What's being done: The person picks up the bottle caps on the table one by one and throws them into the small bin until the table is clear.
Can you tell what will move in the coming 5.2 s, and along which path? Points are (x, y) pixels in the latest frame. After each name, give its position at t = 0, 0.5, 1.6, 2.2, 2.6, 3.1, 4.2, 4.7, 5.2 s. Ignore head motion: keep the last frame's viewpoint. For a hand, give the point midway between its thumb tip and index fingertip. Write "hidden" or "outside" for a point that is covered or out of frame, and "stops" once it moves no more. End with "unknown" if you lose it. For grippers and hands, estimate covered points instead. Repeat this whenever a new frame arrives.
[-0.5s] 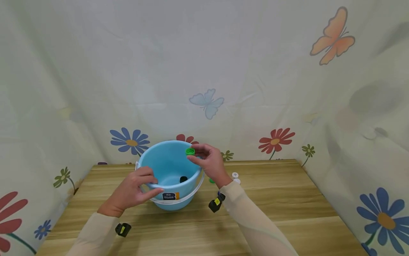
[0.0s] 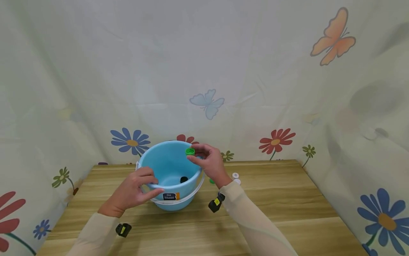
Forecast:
green bottle cap: (190, 151) hidden hidden (171, 185) stops
right hand: (186, 151) (187, 151) (201, 155) (212, 157) (218, 159) (224, 160) (231, 163) (233, 166) (234, 168)

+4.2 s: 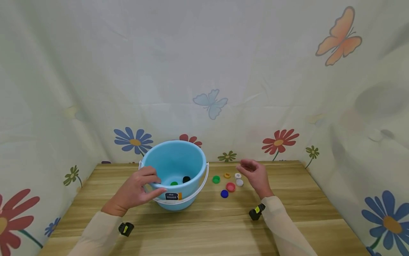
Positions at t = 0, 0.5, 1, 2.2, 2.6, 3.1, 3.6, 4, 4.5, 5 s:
right hand: (234, 163) (235, 166) (236, 168) (237, 173) (236, 174) (236, 176) (235, 178) stops

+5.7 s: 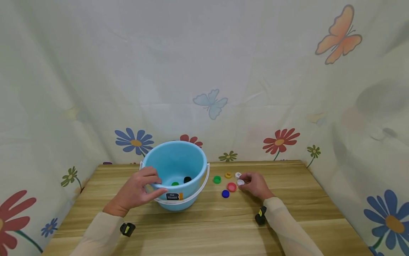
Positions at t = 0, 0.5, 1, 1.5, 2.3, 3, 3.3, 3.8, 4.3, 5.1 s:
white bottle cap: (240, 182) (241, 181) (241, 178) (240, 174) (235, 168) (229, 164) (226, 163) (221, 161) (217, 160) (212, 159)
right hand: (235, 181) (235, 179) (235, 177) (234, 172) (229, 167) (224, 163) (221, 162) (216, 160) (213, 159) (207, 158)

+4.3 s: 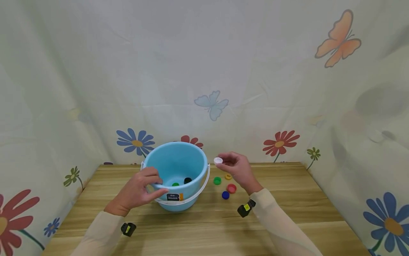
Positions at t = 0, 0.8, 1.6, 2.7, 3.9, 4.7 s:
white bottle cap: (218, 161) (212, 160) (206, 158) (198, 156) (194, 155) (194, 153)
right hand: (213, 160) (208, 159) (201, 158) (194, 156) (190, 154) (190, 153)

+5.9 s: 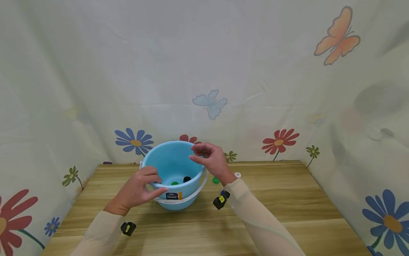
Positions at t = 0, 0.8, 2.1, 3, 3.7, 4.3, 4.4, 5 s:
right hand: (189, 152) (200, 154) (221, 163) (227, 175) (227, 180) (226, 182) stops

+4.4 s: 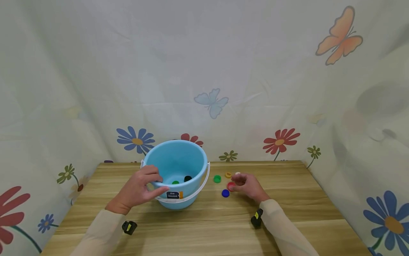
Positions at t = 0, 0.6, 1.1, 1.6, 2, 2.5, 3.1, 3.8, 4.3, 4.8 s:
red bottle cap: (231, 186) (231, 186) (232, 186) (232, 186) (232, 186) (232, 184) (232, 176) (228, 168) (226, 165) (222, 161)
right hand: (226, 181) (226, 183) (226, 184) (226, 185) (226, 184) (225, 183) (225, 174) (222, 166) (220, 163) (216, 160)

